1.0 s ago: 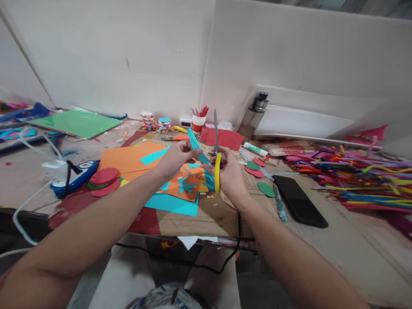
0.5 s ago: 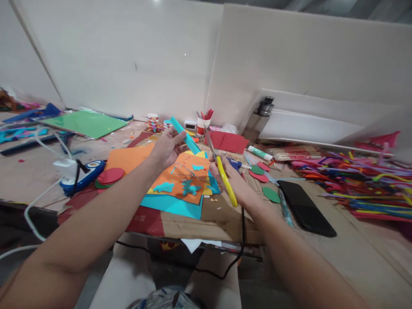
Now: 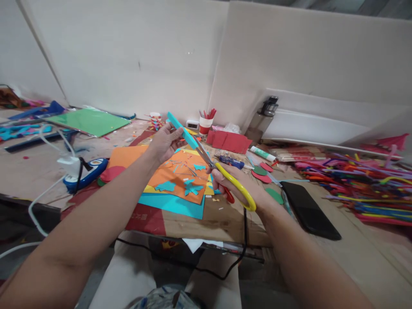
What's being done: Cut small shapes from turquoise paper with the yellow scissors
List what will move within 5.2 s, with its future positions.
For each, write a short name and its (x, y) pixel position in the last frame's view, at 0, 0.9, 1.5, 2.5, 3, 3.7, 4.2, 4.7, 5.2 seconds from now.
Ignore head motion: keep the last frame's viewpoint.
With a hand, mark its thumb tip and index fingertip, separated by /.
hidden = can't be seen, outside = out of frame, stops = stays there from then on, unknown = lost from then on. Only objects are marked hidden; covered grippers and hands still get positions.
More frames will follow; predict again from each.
turquoise paper strip: (183, 131) (185, 133) (185, 133) (185, 132) (184, 132) (186, 135) (186, 135) (186, 135) (189, 139)
right hand: (210, 170)/(215, 181) (205, 170)/(209, 179) (206, 172)/(210, 180) (204, 175)/(212, 182) stops

